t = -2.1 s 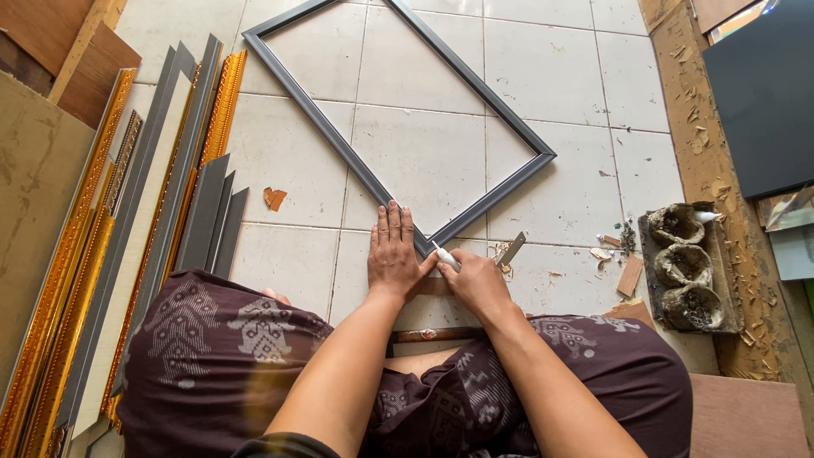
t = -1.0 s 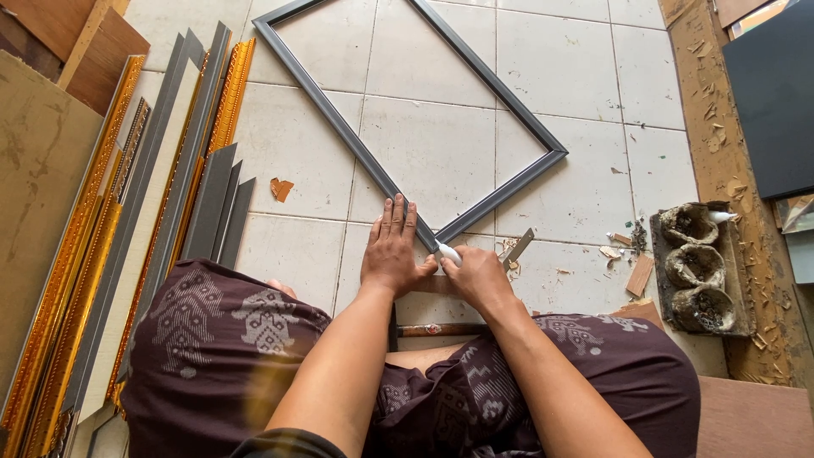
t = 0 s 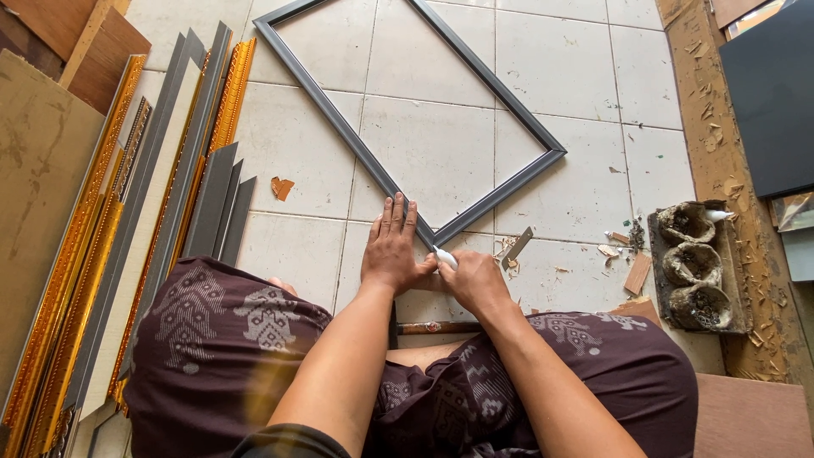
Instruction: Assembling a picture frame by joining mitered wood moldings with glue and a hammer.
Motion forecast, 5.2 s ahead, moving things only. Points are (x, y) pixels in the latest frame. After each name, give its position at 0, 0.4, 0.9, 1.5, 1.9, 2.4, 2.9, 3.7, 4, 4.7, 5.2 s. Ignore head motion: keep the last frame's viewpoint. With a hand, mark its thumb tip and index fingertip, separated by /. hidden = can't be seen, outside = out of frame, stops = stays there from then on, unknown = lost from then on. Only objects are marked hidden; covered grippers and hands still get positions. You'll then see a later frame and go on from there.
gray rectangular picture frame: (408, 98) (411, 96) (413, 100) (440, 73) (445, 82) (462, 79) (463, 94) (429, 84) stops
small white glue bottle: (446, 258) (477, 227) (547, 205) (527, 204) (529, 204) (525, 203) (515, 211) (465, 240) (465, 240) (464, 239) (462, 246)
left hand: (428, 260)/(412, 202) (445, 268)/(417, 205) (482, 240)/(480, 199) (394, 171)/(385, 174) (450, 200)/(460, 165) (430, 171)/(452, 141) (438, 234)/(441, 203) (444, 247)/(435, 200) stops
right hand: (440, 265)/(446, 270) (471, 232)/(466, 234) (539, 208)/(532, 201) (515, 208)/(512, 202) (520, 208)/(517, 202) (517, 207)/(513, 202) (509, 215)/(506, 208) (456, 250)/(457, 259) (454, 248)/(456, 255) (453, 248)/(456, 258) (453, 255)/(456, 267)

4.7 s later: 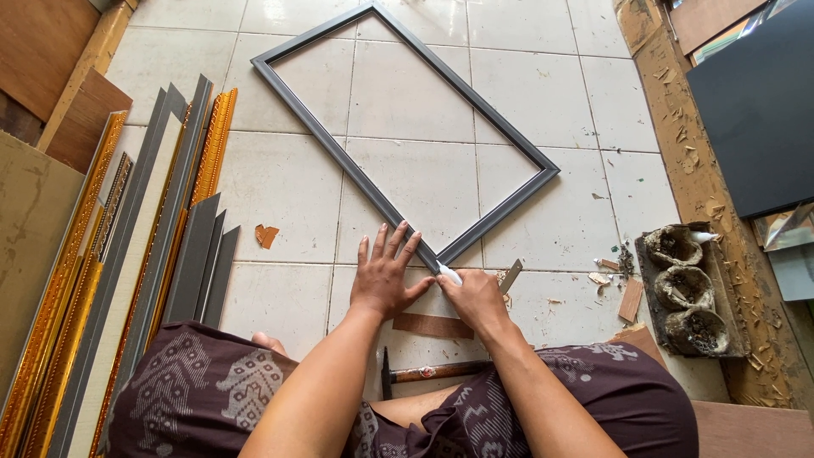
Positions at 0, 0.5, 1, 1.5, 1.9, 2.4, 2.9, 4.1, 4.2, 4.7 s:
small white glue bottle: (450, 274) (449, 281) (555, 242) (558, 255) stops
long flat plywood strip: (432, 326) (432, 326) (432, 326) (432, 326) (431, 323) (437, 295) (443, 291) (433, 286) (437, 283) (459, 301)
left hand: (432, 281)/(420, 234) (432, 280)/(420, 234) (423, 270)/(424, 242) (440, 245)/(408, 250) (413, 318)/(416, 274) (407, 320)/(418, 269) (412, 274)/(417, 258) (422, 250)/(434, 241) (425, 255)/(435, 235) (448, 259)/(454, 242)
right hand: (441, 283)/(445, 292) (442, 289)/(446, 300) (546, 246)/(552, 244) (484, 262)/(489, 252) (454, 334)/(450, 304) (457, 296)/(447, 291) (470, 288)/(459, 282) (454, 292)/(450, 285) (461, 293)/(457, 284) (470, 238)/(467, 229)

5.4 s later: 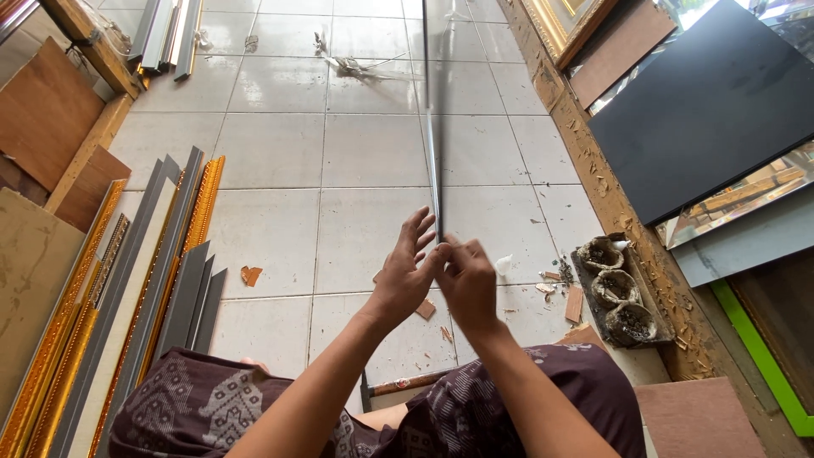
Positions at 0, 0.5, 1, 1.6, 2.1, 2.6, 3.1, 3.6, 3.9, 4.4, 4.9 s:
gray rectangular picture frame: (435, 102) (360, 180) (385, 181) (455, 135) (457, 153) (370, 164) (362, 173) stops
long flat plywood strip: (424, 308) (424, 308) (424, 308) (424, 308) (424, 308) (399, 298) (381, 309) (390, 302) (394, 301) (396, 302) (408, 300)
left hand: (449, 245)/(426, 207) (353, 249)/(342, 242) (369, 263)/(360, 256) (393, 234)/(388, 215) (390, 252)/(399, 251) (374, 257)/(362, 250) (369, 280)/(356, 270) (371, 311)/(383, 282) (386, 323)/(383, 287) (393, 343)/(394, 308) (387, 305)/(384, 315)
right hand: (436, 251)/(444, 235) (431, 259)/(425, 268) (421, 262)/(418, 285) (425, 261)/(425, 256) (431, 254)/(425, 242) (403, 290)/(413, 286) (406, 313)/(400, 301) (409, 311)/(406, 295) (411, 309)/(410, 297) (412, 307)/(413, 296) (526, 247)/(526, 269)

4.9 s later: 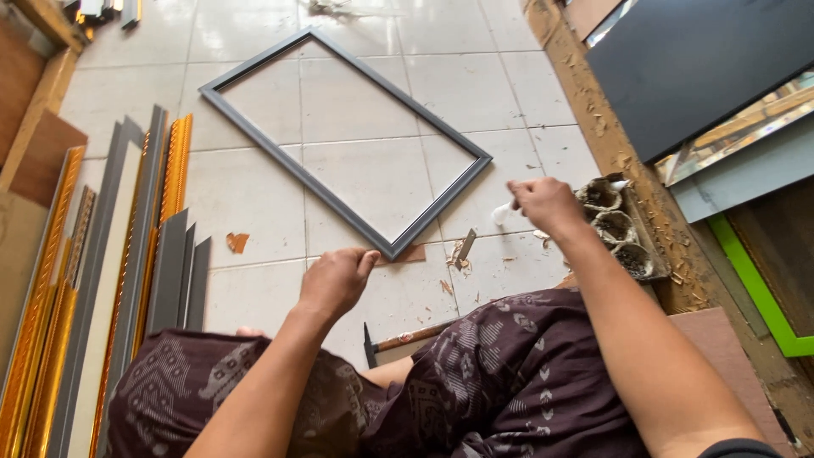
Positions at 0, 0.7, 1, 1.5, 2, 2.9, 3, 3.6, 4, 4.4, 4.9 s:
wooden-handled hammer: (404, 338) (404, 338) (404, 338) (404, 338) (404, 338) (404, 338) (404, 338) (404, 338) (392, 335) (408, 254) (409, 250)
small wood chip: (539, 214) (545, 212) (544, 213) (487, 197) (388, 244) (389, 247) (389, 248) (393, 246) (410, 265) stops
left hand: (375, 256)/(373, 268) (392, 276)/(394, 225) (390, 276)/(390, 228) (385, 289)/(381, 251) (384, 294)/(386, 261) (382, 293)/(378, 256) (383, 295)/(377, 256) (379, 293)/(375, 257) (367, 286)/(356, 282) (363, 274)/(354, 265) (382, 292)/(388, 258)
right hand: (512, 189)/(513, 211) (554, 226)/(552, 219) (552, 222)/(550, 217) (484, 205)/(482, 194) (394, 240)/(391, 236) (389, 250)/(384, 246) (389, 251)/(384, 246) (390, 247)/(389, 240) (398, 344)/(386, 324) (405, 270)/(403, 264) (405, 255)/(399, 236)

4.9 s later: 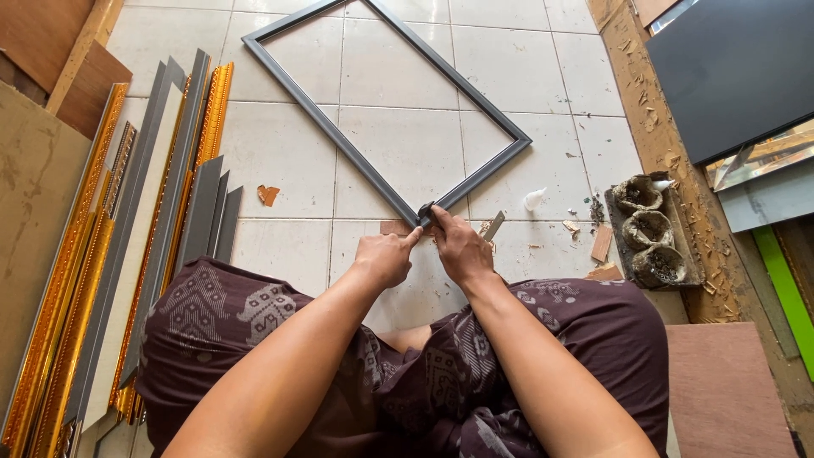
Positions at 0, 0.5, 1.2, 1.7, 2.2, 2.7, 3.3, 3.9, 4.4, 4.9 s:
wooden-handled hammer: (440, 225) (437, 227) (445, 216) (443, 205) (441, 212) (435, 228) (440, 221) (441, 229) (448, 260) (448, 274)
left hand: (406, 263)/(417, 230) (407, 263)/(415, 233) (405, 265)/(412, 234) (408, 278)/(411, 230) (410, 278)/(413, 233) (411, 275)/(412, 234) (411, 275)/(415, 234) (410, 274)/(414, 234) (412, 217)/(403, 230) (406, 231)/(409, 227)
right hand: (435, 229)/(432, 209) (431, 229)/(426, 211) (435, 218)/(432, 205) (437, 197)/(433, 182) (433, 210)/(429, 199) (431, 230)/(426, 217) (433, 223)/(427, 209) (435, 228)/(433, 217) (442, 272)/(437, 260) (579, 205)/(583, 200)

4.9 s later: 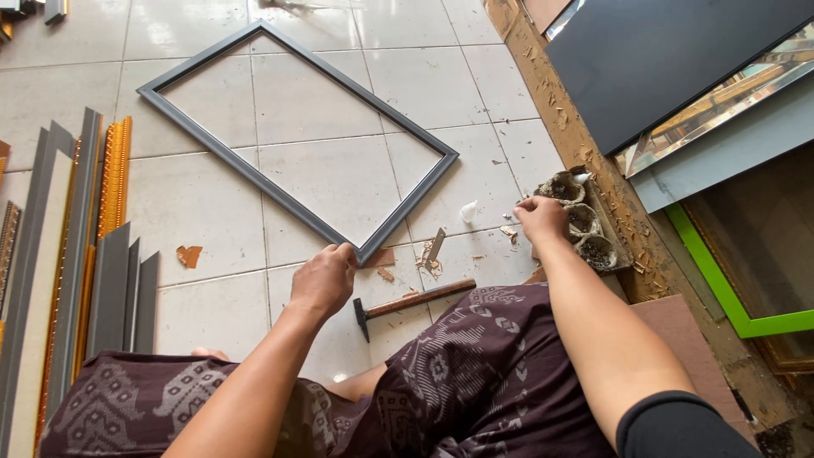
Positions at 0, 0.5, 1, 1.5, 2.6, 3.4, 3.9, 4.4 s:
wooden-handled hammer: (404, 303) (404, 303) (404, 303) (404, 303) (404, 303) (402, 307) (395, 251) (389, 262)
left hand: (349, 272)/(352, 268) (353, 279)/(355, 263) (349, 289)/(351, 255) (349, 298)/(350, 257) (349, 299)/(350, 257) (347, 295)/(345, 254) (333, 291)/(349, 256) (331, 289)/(350, 255)
right hand: (513, 213)/(516, 209) (521, 216)/(517, 215) (393, 213)/(392, 208) (360, 254)/(357, 250) (362, 262)/(359, 254) (384, 331)/(377, 308) (373, 253)/(372, 247) (373, 260)/(374, 257)

